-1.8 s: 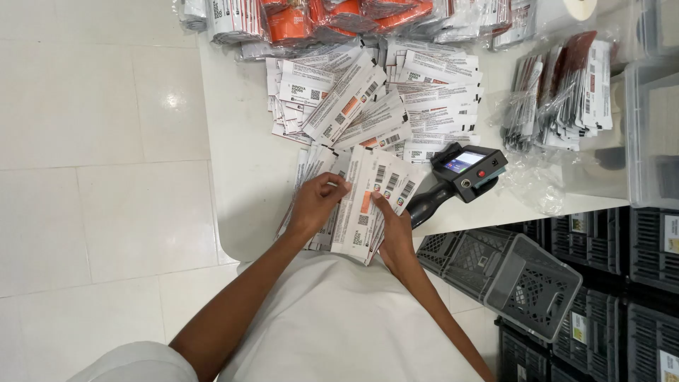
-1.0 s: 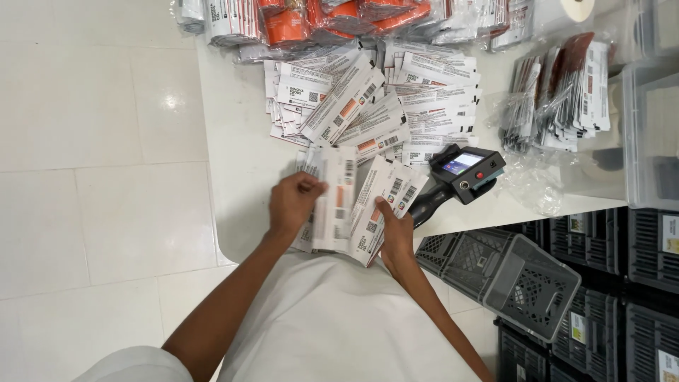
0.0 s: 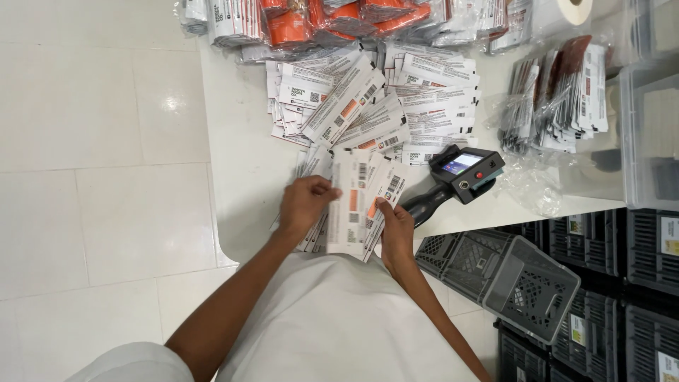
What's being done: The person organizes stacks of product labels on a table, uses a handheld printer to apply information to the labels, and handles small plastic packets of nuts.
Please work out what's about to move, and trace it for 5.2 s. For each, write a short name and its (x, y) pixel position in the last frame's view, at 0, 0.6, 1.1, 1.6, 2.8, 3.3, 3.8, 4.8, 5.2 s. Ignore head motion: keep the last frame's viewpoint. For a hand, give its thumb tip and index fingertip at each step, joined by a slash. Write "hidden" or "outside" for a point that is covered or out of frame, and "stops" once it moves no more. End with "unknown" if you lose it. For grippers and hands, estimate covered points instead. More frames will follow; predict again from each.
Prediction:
stack of white product labels: (368, 205) (377, 203) (328, 198) (299, 199) (256, 201) stops
stack of white product labels: (351, 108) (351, 108) (351, 108) (351, 108) (396, 125) (393, 174) (375, 202) stops
left hand: (338, 192)/(333, 189) (324, 189)/(310, 172) (330, 199)/(317, 197) (316, 209)/(302, 201) (365, 139)/(363, 103) (383, 166)/(388, 157) (367, 182)/(361, 177) (363, 192)/(363, 190) (360, 192)/(358, 190)
right hand: (378, 199)/(375, 205) (387, 191)/(382, 196) (333, 218)/(349, 195) (347, 209)/(347, 183) (385, 142)/(393, 131) (377, 191)/(369, 180) (361, 201)/(357, 192) (356, 198)/(357, 188) (358, 200)/(362, 192)

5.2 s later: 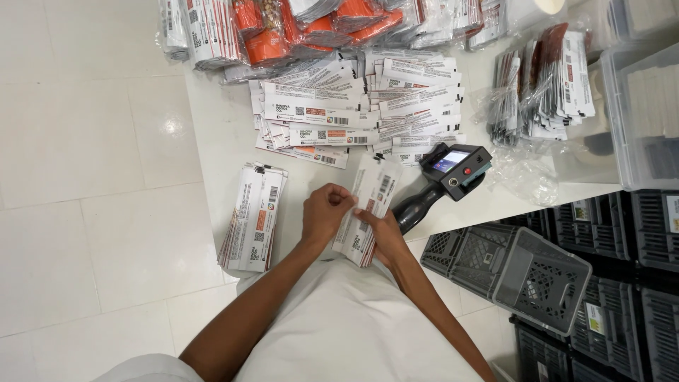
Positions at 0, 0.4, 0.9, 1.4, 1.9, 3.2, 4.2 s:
left hand: (352, 199)/(350, 197) (321, 196)/(320, 182) (357, 207)/(353, 203) (350, 204)/(349, 201) (352, 203)/(348, 199) (318, 200)/(316, 198) (353, 207)/(350, 206)

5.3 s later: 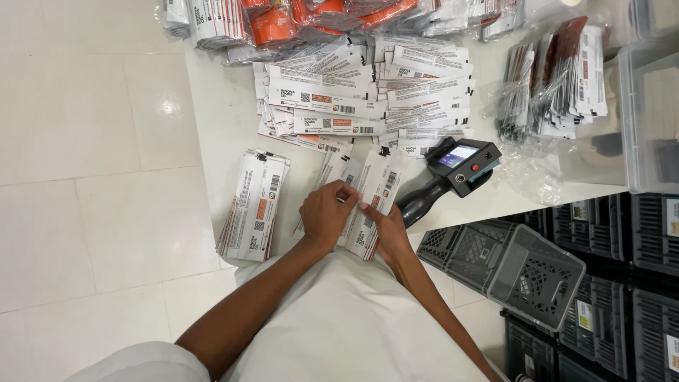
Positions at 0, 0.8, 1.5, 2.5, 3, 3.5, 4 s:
left hand: (355, 196)/(354, 196) (355, 187)/(356, 189) (319, 181)/(315, 177) (353, 187)/(350, 187) (360, 181)/(360, 185) (342, 184)/(342, 181) (356, 185)/(353, 182)
right hand: (354, 199)/(361, 195) (359, 194)/(362, 194) (382, 192)/(383, 191) (367, 195)/(371, 192) (365, 196)/(370, 191) (369, 198)/(372, 192) (368, 196)/(376, 195)

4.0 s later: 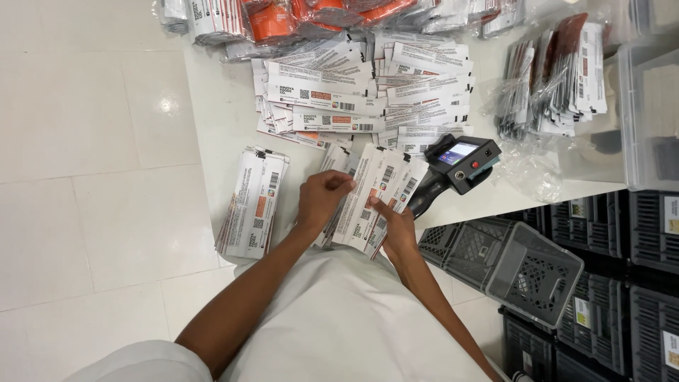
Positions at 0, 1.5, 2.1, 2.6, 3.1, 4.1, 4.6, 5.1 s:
stack of white product labels: (378, 199) (367, 201) (369, 195) (362, 194) (370, 196) (373, 196) (371, 195) (421, 197)
left hand: (354, 182)/(352, 179) (361, 185)/(356, 184) (355, 177)/(355, 176) (348, 180)/(346, 182) (355, 177)/(339, 172) (337, 181)/(335, 181) (356, 183)/(352, 184) (365, 179)/(361, 179)
right hand: (367, 193)/(375, 193) (363, 196)/(367, 197) (373, 189)/(369, 183) (376, 190)/(370, 185) (380, 192)/(378, 191) (385, 192)/(384, 191) (384, 191)/(383, 190) (427, 193)/(426, 194)

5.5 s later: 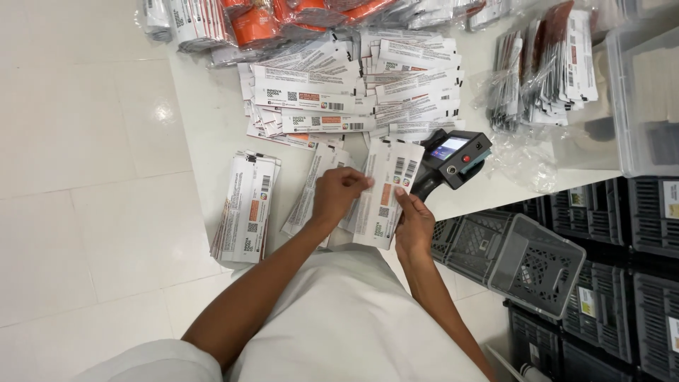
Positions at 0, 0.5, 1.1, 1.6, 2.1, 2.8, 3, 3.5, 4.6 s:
black handheld printer: (450, 166) (450, 166) (450, 166) (450, 166) (439, 167) (451, 204) (417, 207) (396, 204) (454, 164)
stack of white product labels: (385, 193) (368, 202) (350, 198) (313, 193) (246, 193) (264, 193) stops
single white product label: (353, 207) (353, 207) (353, 207) (364, 185) (363, 189) (363, 195) (358, 197) (346, 200) (278, 181)
left hand: (372, 180)/(368, 181) (359, 181)/(355, 179) (320, 176)/(301, 168) (326, 189)/(309, 180) (323, 183)/(305, 159) (336, 194)/(341, 185) (326, 195)/(337, 185) (326, 195)/(328, 189) (317, 115)/(321, 56)
right hand: (395, 190)/(395, 193) (380, 192)/(383, 197) (367, 197)/(369, 190) (348, 215)/(352, 191) (377, 210)/(389, 195) (424, 217)/(433, 219) (406, 226)/(413, 234) (393, 225)/(401, 233) (419, 172)/(426, 174)

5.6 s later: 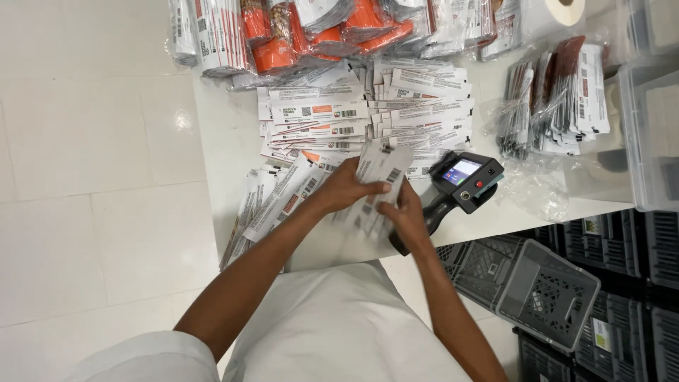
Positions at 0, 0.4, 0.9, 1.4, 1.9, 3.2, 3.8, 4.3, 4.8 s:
stack of white product labels: (376, 188) (381, 210) (385, 221) (377, 221) (384, 222) (383, 222) (392, 216) (387, 217) (387, 222)
left hand: (392, 190)/(389, 176) (371, 197)/(363, 189) (346, 199)/(336, 193) (369, 201)/(361, 190) (346, 193)/(343, 193) (371, 212)/(369, 212) (366, 199)/(368, 200) (354, 198)/(355, 199) (365, 209)/(353, 209)
right hand: (379, 213)/(390, 170) (362, 220)/(363, 202) (362, 220)/(369, 209) (352, 220)/(360, 207) (360, 216)/(367, 209) (359, 222)/(368, 209) (373, 216)/(382, 205) (372, 217)/(381, 208) (370, 218)/(380, 211)

